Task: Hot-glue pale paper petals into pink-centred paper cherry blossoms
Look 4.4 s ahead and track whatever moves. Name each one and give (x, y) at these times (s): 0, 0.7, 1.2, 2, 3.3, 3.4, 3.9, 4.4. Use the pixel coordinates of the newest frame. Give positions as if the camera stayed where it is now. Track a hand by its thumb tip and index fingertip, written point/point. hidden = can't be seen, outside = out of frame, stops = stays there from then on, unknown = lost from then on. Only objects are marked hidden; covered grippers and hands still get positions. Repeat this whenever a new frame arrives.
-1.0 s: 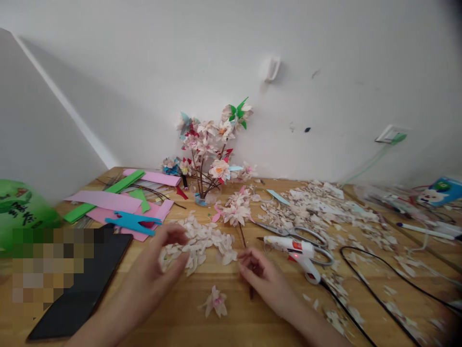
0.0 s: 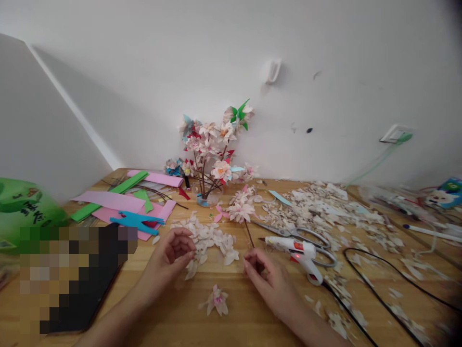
white hot glue gun: (296, 250) (296, 250) (296, 250) (296, 250) (296, 250) (297, 249) (294, 256) (277, 278)
pale paper petal: hidden (220, 279) (220, 285) (220, 281) hidden hidden hidden (220, 261)
left hand: (193, 250)/(190, 237) (214, 277)/(212, 249) (221, 284)/(217, 257) (216, 272)/(210, 252) (215, 255)/(214, 239) (216, 255)/(213, 240) (216, 261)/(207, 241) (221, 263)/(212, 238)
right hand: (245, 262)/(243, 265) (230, 288)/(230, 262) (226, 288)/(231, 261) (229, 283)/(233, 260) (305, 275)/(303, 254) (295, 268)/(293, 252) (279, 259)/(279, 255) (263, 281)/(272, 287)

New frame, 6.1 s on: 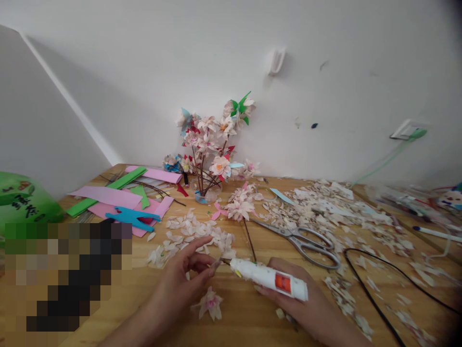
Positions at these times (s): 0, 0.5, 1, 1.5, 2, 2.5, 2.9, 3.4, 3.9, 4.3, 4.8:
white hot glue gun: (273, 280) (273, 283) (282, 253) (293, 246) stops
pink-centred paper blossom: (211, 305) (211, 305) (211, 305) (211, 305) (211, 305) (213, 308) (235, 266) (237, 259) (237, 266) (236, 268) (236, 263)
pale paper petal: (216, 263) (216, 265) (210, 254) (204, 247) (204, 248) (205, 252) (207, 252) (219, 267) (222, 270) (223, 273) hidden
left hand: (217, 267)/(210, 238) (217, 269)/(211, 239) (210, 259)/(204, 234) (204, 252)/(197, 227) (204, 252)/(196, 226) (204, 253)/(197, 231) (205, 251)/(196, 237) (215, 264)/(206, 253) (218, 268)/(206, 252) (221, 270)/(208, 253) (202, 255)/(210, 249)
right hand: (260, 284)/(275, 292) (261, 288)/(276, 296) (275, 263)/(273, 256) (282, 256)/(278, 246) (298, 249)/(315, 215) (227, 300)/(208, 259) (235, 279)/(248, 255) (233, 268)/(250, 253) (233, 270)/(252, 256) (232, 269)/(252, 256) (236, 267)/(252, 255)

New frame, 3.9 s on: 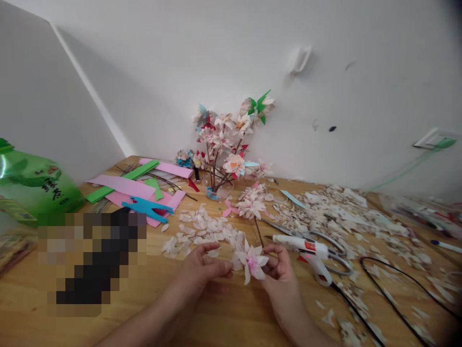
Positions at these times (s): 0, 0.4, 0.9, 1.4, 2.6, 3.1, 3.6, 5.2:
pink-centred paper blossom: (251, 262) (250, 264) (250, 259) (241, 274) (242, 268) (242, 273) (244, 273) (224, 295)
left hand: (234, 262)/(219, 246) (238, 264)/(221, 247) (218, 248)/(223, 244) (225, 280)/(222, 248) (229, 279)/(219, 245) (223, 271)/(221, 254) (229, 274)/(219, 248) (206, 224)/(206, 224)
right hand: (248, 265)/(266, 253) (247, 264)/(266, 254) (250, 263)/(267, 252) (248, 275)/(252, 261) (247, 269)/(252, 252) (252, 276)/(253, 255) (255, 276)/(255, 254) (324, 272)/(308, 245)

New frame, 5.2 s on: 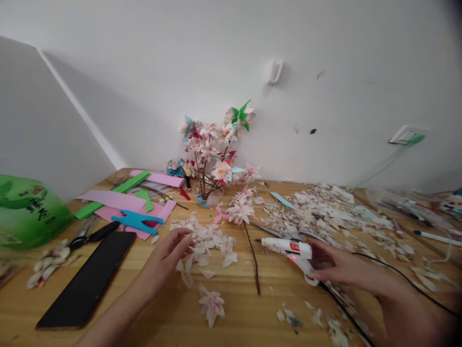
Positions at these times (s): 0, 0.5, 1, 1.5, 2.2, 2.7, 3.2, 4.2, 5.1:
white hot glue gun: (292, 250) (286, 246) (302, 245) (290, 245) (282, 252) (281, 251) (281, 248) (277, 263) (270, 280)
pale paper petal: hidden hidden hidden hidden hidden hidden hidden (201, 248) (213, 257)
left hand: (192, 234)/(194, 234) (177, 228)/(180, 225) (166, 272)/(189, 246) (182, 247)/(189, 231) (191, 252)/(197, 239) (191, 253)/(195, 236) (182, 244)/(186, 229) (200, 252)/(190, 236) (210, 258)/(202, 245)
right hand: (311, 273)/(297, 247) (280, 259)/(275, 249) (288, 257)/(281, 252) (274, 256)/(271, 253) (268, 263)/(265, 261) (268, 264)/(265, 257) (266, 256)/(263, 248) (261, 268)/(261, 260) (255, 283)/(267, 292)

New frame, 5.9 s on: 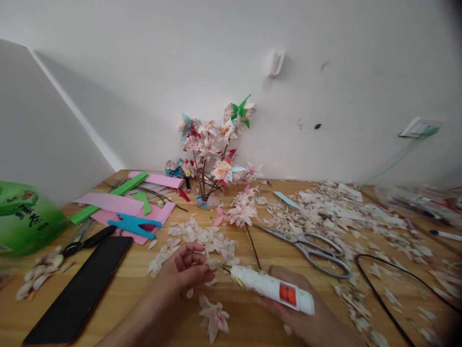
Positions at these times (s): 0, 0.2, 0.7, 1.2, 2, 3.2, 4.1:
white hot glue gun: (276, 290) (276, 287) (278, 290) (288, 270) (296, 250) stops
pink-centred paper blossom: (214, 317) (214, 317) (214, 317) (214, 317) (214, 317) (238, 293) (241, 291)
pale paper petal: (212, 264) (213, 264) (214, 265) (213, 263) (205, 258) stops
left hand: (209, 265)/(202, 251) (210, 266)/(202, 251) (210, 265)/(202, 252) (209, 267)/(201, 250) (203, 258)/(196, 243) (199, 258)/(193, 246) (202, 261)/(196, 248)
right hand: (259, 294)/(273, 303) (259, 292)/(278, 303) (261, 294)/(278, 304) (272, 275)/(274, 275) (292, 256)/(289, 231) (236, 299)/(241, 253) (236, 293)/(244, 251)

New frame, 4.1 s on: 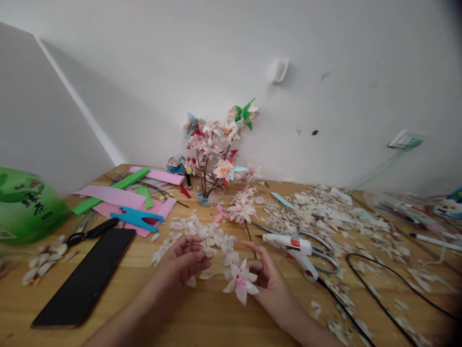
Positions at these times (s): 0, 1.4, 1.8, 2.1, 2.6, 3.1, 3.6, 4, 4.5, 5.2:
pale paper petal: (209, 252) (212, 257) (223, 271) (226, 278) (226, 280) (227, 282) (224, 283) (224, 284) (223, 285) hidden
left hand: (206, 252)/(200, 240) (209, 257)/(202, 245) (219, 271)/(213, 256) (221, 276)/(215, 261) (224, 280)/(217, 263) (225, 280)/(218, 263) (215, 263)/(221, 255) (214, 264)/(221, 255) (215, 266)/(223, 260) (221, 267)/(216, 257)
right hand: (236, 282)/(244, 245) (240, 284)/(243, 249) (237, 279)/(247, 243) (237, 283)/(246, 246) (236, 285)/(242, 248) (235, 285)/(241, 249) (238, 280)/(245, 248) (242, 280)/(245, 250) (245, 282)/(243, 248) (248, 283)/(235, 249)

